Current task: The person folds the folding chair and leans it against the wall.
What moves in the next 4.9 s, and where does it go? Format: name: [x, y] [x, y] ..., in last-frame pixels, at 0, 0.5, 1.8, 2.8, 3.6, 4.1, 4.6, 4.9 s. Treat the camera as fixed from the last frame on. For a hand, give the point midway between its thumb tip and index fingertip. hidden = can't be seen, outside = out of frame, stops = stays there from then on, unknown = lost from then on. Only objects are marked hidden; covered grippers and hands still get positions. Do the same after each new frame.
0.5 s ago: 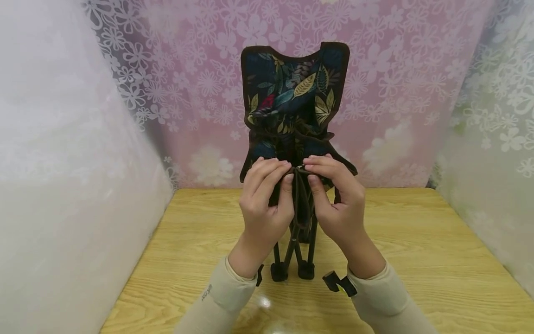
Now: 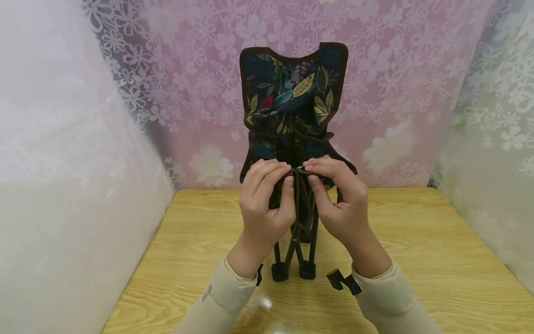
left hand: [297, 173] [297, 174] [295, 176] [292, 178] [293, 180] [292, 180] stops

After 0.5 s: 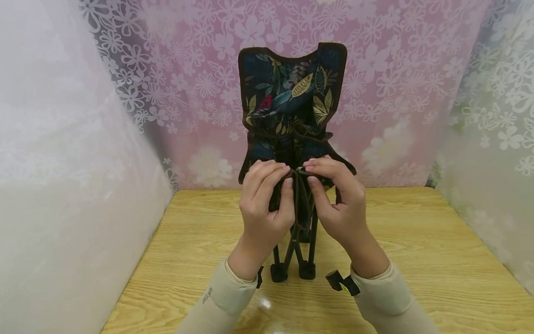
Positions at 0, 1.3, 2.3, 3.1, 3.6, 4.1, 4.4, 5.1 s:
left hand: [296, 174] [294, 176] [291, 179] [292, 180] [291, 180] [290, 181] [288, 182] [283, 187]
right hand: [313, 174] [314, 173] [319, 172] [320, 172] [320, 173] [322, 173] [322, 172] [330, 175]

